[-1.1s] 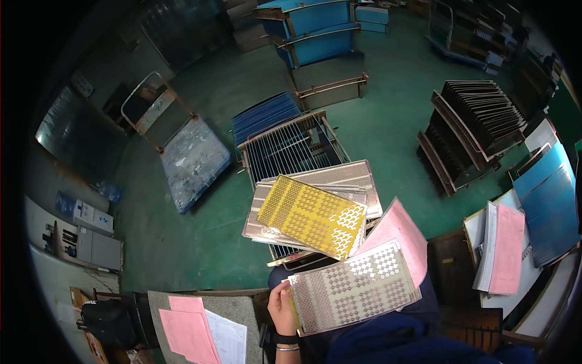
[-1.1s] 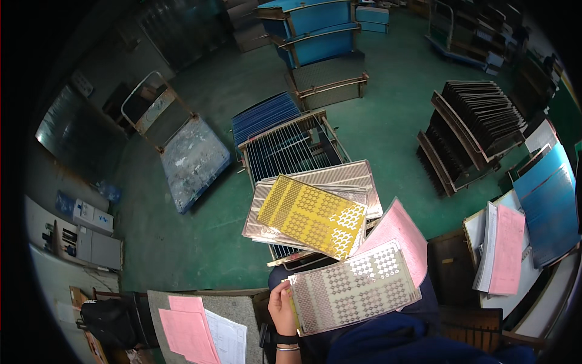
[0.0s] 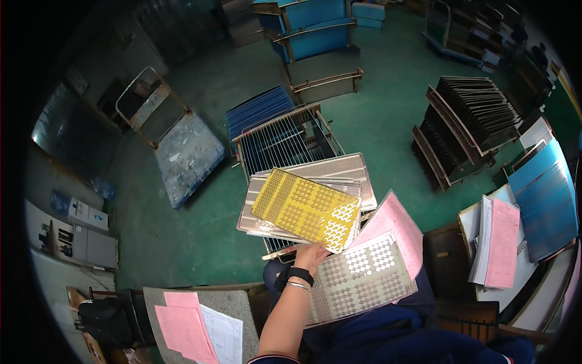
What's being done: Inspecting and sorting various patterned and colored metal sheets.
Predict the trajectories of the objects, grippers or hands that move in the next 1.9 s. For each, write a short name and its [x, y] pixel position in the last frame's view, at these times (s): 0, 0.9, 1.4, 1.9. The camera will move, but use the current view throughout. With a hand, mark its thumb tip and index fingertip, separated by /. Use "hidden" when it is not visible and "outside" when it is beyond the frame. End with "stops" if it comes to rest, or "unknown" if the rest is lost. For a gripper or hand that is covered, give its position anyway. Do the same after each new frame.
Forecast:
yellow patterned metal sheet: [305, 209] [304, 181] [338, 207] [358, 223]
pale green pen-like tool: hidden hidden [449, 253] [437, 241]
left hand: [319, 240]/[323, 241] [314, 229]/[311, 225] [324, 278]/[323, 268] [329, 296]/[329, 288]
right hand: [433, 323]/[430, 324] [440, 320]/[435, 320] [434, 231]/[424, 220] [411, 221]/[399, 209]

